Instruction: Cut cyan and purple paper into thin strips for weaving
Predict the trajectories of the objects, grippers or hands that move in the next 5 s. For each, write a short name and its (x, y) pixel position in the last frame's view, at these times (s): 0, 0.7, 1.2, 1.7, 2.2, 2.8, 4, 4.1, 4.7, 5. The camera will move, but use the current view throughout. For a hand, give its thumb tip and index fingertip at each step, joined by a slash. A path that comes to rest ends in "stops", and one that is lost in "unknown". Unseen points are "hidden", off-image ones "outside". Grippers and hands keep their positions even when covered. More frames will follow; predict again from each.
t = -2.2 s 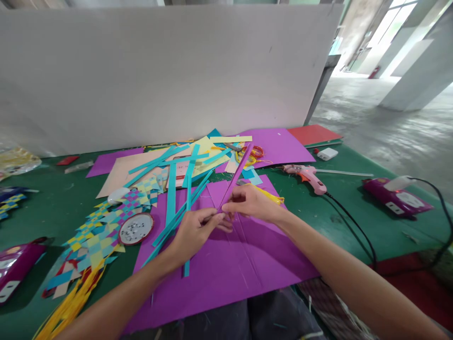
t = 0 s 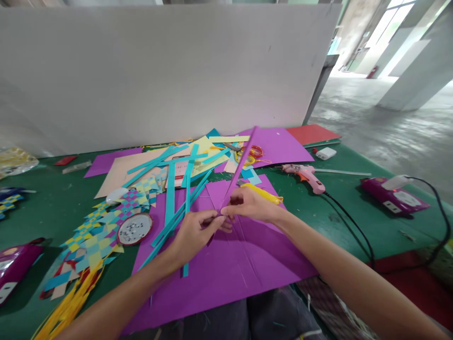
narrow folded purple paper strip: (235, 177) (240, 171) (244, 168) (246, 169) (245, 172) (236, 190) (220, 216) (209, 202) (203, 199) (203, 205)
wider purple paper strip: (240, 236) (240, 236) (240, 236) (240, 236) (240, 236) (240, 236) (240, 236) (240, 236) (240, 236) (236, 201)
left hand: (226, 218)/(232, 224) (227, 218)/(231, 226) (227, 218)/(230, 226) (226, 219)/(230, 228) (225, 216)/(229, 226) (225, 217)/(226, 228) (223, 214)/(223, 227) (215, 204)/(218, 213) (208, 196)/(201, 184) (207, 196)/(198, 180)
right hand: (222, 210)/(230, 213) (223, 205)/(231, 209) (229, 196)/(236, 200) (221, 211)/(231, 216) (220, 209)/(230, 217) (228, 199)/(234, 205) (270, 152)/(276, 162) (261, 159)/(265, 168) (228, 215)/(231, 214) (237, 195)/(240, 199)

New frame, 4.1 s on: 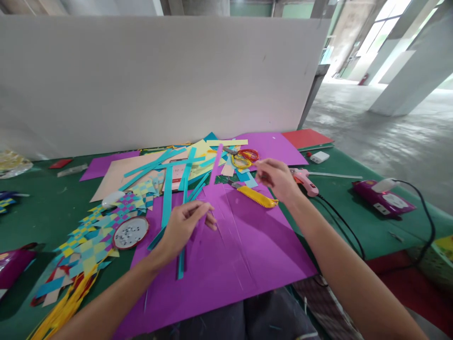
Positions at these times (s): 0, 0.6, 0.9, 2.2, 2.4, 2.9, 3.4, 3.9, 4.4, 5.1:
narrow folded purple paper strip: (206, 205) (200, 202) (200, 209) (209, 224) stops
wider purple paper strip: (234, 239) (234, 239) (232, 204) (170, 199) (170, 201) (165, 223) (184, 246) (197, 237) (189, 246) (188, 244)
left hand: (211, 207)/(215, 216) (205, 200)/(199, 187) (204, 200)/(195, 184) (209, 209)/(209, 198) (209, 210)/(209, 201) (209, 215)/(213, 196) (215, 214)/(212, 206) (216, 214)/(212, 214) (221, 218)/(220, 220) (219, 215)/(218, 226)
right hand: (256, 163)/(260, 171) (225, 218)/(228, 217) (234, 198)/(236, 201) (213, 214)/(213, 213) (213, 217)/(210, 206) (221, 218)/(213, 206) (221, 217)/(214, 196) (221, 206)/(218, 208) (215, 205)/(216, 211) (218, 200)/(217, 205)

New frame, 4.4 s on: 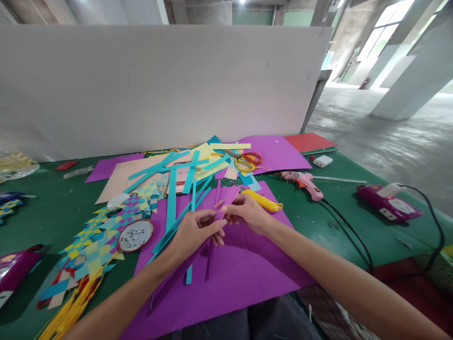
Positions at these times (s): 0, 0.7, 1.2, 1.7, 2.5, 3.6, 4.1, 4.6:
wider purple paper strip: (196, 249) (194, 248) (189, 254) (190, 259) stops
right hand: (221, 209)/(222, 214) (224, 203)/(222, 208) (219, 204)/(222, 216) (218, 204)/(224, 214) (217, 207)/(227, 216) (223, 203)/(215, 207) (227, 197)/(222, 203) (220, 212)/(230, 217)

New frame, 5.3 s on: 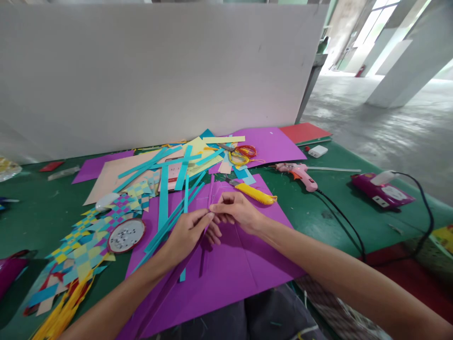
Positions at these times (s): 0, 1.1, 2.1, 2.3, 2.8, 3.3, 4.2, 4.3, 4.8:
wider purple paper strip: (180, 263) (183, 257) (199, 240) (199, 241) (200, 242) (202, 243) (197, 255) (200, 254) (209, 238)
left hand: (216, 214)/(218, 228) (214, 214)/(216, 226) (219, 218)/(220, 225) (218, 218)/(220, 228) (218, 219)/(222, 227) (219, 220)/(223, 230) (220, 223)/(221, 238) (220, 223)/(222, 238) (223, 223)/(223, 233)
right hand: (210, 207)/(221, 211) (216, 197)/(223, 205) (218, 201)/(222, 206) (213, 209)/(222, 214) (211, 211)/(225, 212) (216, 209)/(225, 214) (234, 180)/(243, 185) (241, 171)/(249, 177) (215, 205)/(228, 210)

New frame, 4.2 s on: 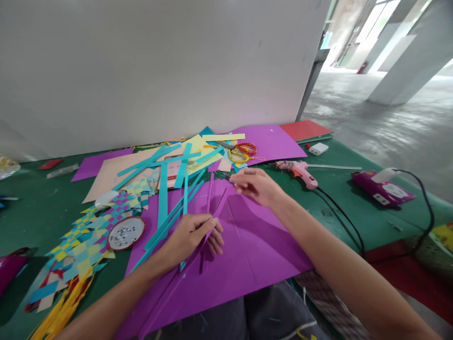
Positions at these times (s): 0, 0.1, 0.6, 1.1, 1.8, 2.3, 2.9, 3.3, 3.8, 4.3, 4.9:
wider purple paper strip: (196, 253) (199, 252) (208, 236) (205, 235) (209, 228) (214, 221) (212, 217) (216, 211) (215, 209) (215, 206) (216, 200)
right hand: (233, 178)/(243, 183) (240, 169)/(248, 175) (214, 202)/(227, 208) (212, 212)/(222, 214) (212, 209)/(225, 211) (213, 206)/(227, 207) (212, 212)/(225, 213) (214, 206)/(227, 209) (214, 205)/(225, 208) (212, 210)/(224, 212) (213, 206)/(223, 209)

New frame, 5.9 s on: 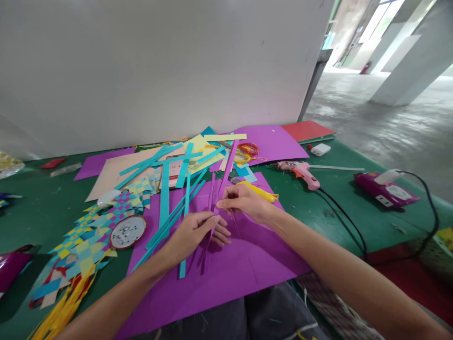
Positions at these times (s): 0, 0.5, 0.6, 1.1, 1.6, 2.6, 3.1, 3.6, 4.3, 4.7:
wider purple paper strip: (221, 194) (222, 189) (223, 188) (220, 185) (222, 179) (225, 171) (229, 172) (219, 177) (228, 170) (224, 168)

